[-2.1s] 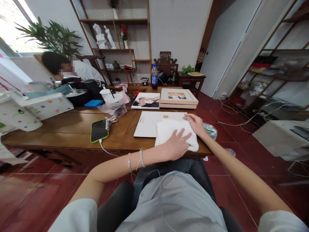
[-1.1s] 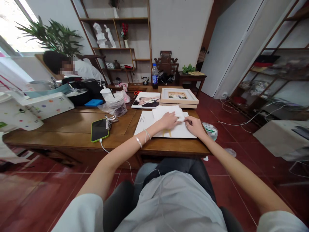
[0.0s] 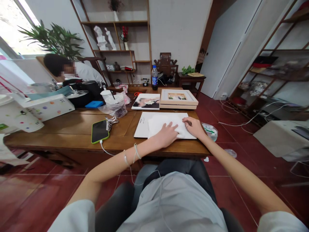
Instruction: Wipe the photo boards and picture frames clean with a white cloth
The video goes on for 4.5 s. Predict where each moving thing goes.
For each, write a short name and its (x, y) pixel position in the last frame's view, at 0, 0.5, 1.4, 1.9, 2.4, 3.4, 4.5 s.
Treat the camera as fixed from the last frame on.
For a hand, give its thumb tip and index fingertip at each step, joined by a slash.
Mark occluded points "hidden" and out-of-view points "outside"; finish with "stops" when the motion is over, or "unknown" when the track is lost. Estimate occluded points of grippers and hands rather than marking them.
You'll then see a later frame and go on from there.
white cloth: (166, 126) (162, 121) (155, 133) (151, 116) (145, 133) (139, 134) (160, 114)
left hand: (178, 137)/(176, 136) (171, 131)/(171, 130) (163, 144)/(164, 146) (160, 123)/(161, 122) (149, 146)/(151, 149) (143, 145)/(143, 147) (169, 119)/(169, 120)

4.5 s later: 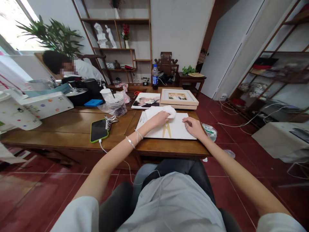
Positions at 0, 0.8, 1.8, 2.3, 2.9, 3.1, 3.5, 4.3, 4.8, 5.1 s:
white cloth: (160, 113) (166, 118) (169, 121) (170, 125) (175, 135) (167, 131) (176, 114) (169, 132) (166, 117) (166, 135)
left hand: (170, 119)/(169, 120) (176, 127)/(177, 127) (178, 132)/(179, 131) (179, 135)/(180, 133) (182, 148)/(184, 147) (176, 140)/(176, 140) (189, 116)/(182, 118) (177, 143)/(177, 143) (175, 127)/(177, 126) (173, 149)/(175, 148)

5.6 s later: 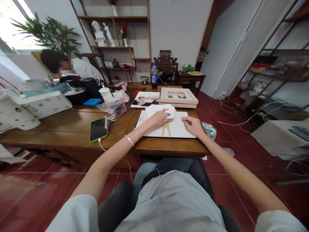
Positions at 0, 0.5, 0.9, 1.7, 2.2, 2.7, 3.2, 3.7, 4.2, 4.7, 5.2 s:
white cloth: (160, 113) (155, 135) (151, 115) (139, 124) (155, 111) (166, 123) (165, 120) (165, 120) (169, 119) (171, 132) (134, 123)
left hand: (169, 120)/(169, 119) (161, 147)/(163, 149) (159, 121)/(160, 121) (144, 131)/(145, 133) (168, 114)/(161, 117) (175, 132)/(174, 133) (172, 130)/(174, 129) (173, 129)/(175, 128) (178, 129)/(179, 127) (177, 145)/(180, 144) (141, 129)/(144, 128)
right hand: (185, 122)/(181, 122) (185, 122)/(180, 122) (185, 122)/(181, 122) (185, 122)/(181, 122) (185, 123)/(180, 122) (186, 123)/(181, 122) (185, 122)/(181, 122) (185, 122)/(181, 122) (186, 121)/(183, 118) (191, 116)/(187, 113) (162, 142)/(159, 129)

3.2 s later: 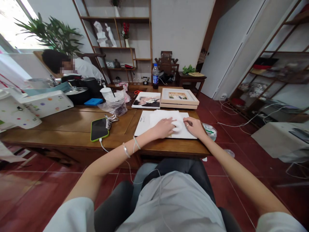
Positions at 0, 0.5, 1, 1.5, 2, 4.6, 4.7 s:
white cloth: (166, 121) (166, 120) (170, 120) (172, 133) (135, 123) (135, 120) (135, 120)
black wedding photo board with white back: (165, 124) (165, 124) (165, 124) (165, 124) (165, 124) (139, 127) (137, 126)
left hand: (173, 131)/(175, 129) (174, 129)/(176, 128) (179, 130)/(180, 127) (178, 146)/(181, 145) (142, 130)/(145, 128) (129, 138)/(133, 127) (129, 141)/(132, 129)
right hand: (186, 123)/(182, 123) (186, 123)/(182, 123) (187, 122)/(184, 118) (192, 117)/(188, 114) (163, 143)/(160, 130) (157, 117)/(158, 123) (159, 112)/(162, 118)

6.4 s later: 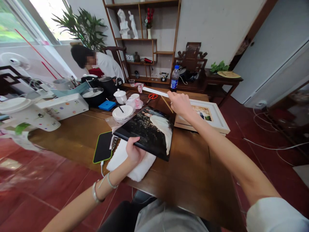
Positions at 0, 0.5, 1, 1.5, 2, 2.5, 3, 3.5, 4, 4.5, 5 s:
white wedding photo board: (159, 93) (163, 93) (157, 99) (159, 107) (160, 109) stops
right hand: (174, 101)/(169, 96) (179, 100)/(174, 96) (165, 106)/(160, 101) (161, 115)/(158, 110) (162, 120)/(160, 114) (169, 115)/(166, 110) (218, 117)/(215, 113) (219, 121)/(222, 120) (219, 124)/(218, 125) (218, 122)/(220, 123) (219, 121)/(220, 123)

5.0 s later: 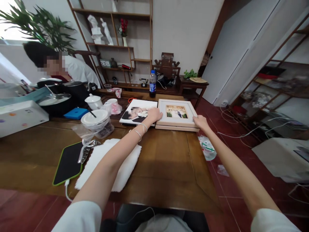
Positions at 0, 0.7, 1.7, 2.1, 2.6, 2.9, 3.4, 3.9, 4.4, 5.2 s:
white cloth: (110, 164) (110, 164) (110, 164) (109, 164) (117, 145) (138, 146) (166, 165) (178, 164) (210, 150) (182, 137)
light wooden frame with warm-toned wedding photo: (177, 112) (180, 114) (171, 157) (169, 155) (169, 155) (162, 155) (160, 166) (160, 166) (160, 166) (158, 162)
left hand: (163, 113)/(158, 114) (157, 117)/(152, 123) (146, 163)/(137, 169) (123, 186)/(129, 164) (105, 166)/(110, 153) (127, 166)/(130, 153) (174, 174)/(177, 164) (190, 188)/(192, 178) (140, 159)/(138, 146) (134, 156)/(142, 148)
right hand: (193, 117)/(195, 119) (204, 123)/(203, 125) (200, 172)/(199, 168) (198, 171)/(197, 159) (195, 170)/(194, 159) (188, 171)/(188, 159) (173, 196)/(180, 176) (188, 188)/(186, 185) (205, 171)/(203, 154) (191, 155)/(183, 146)

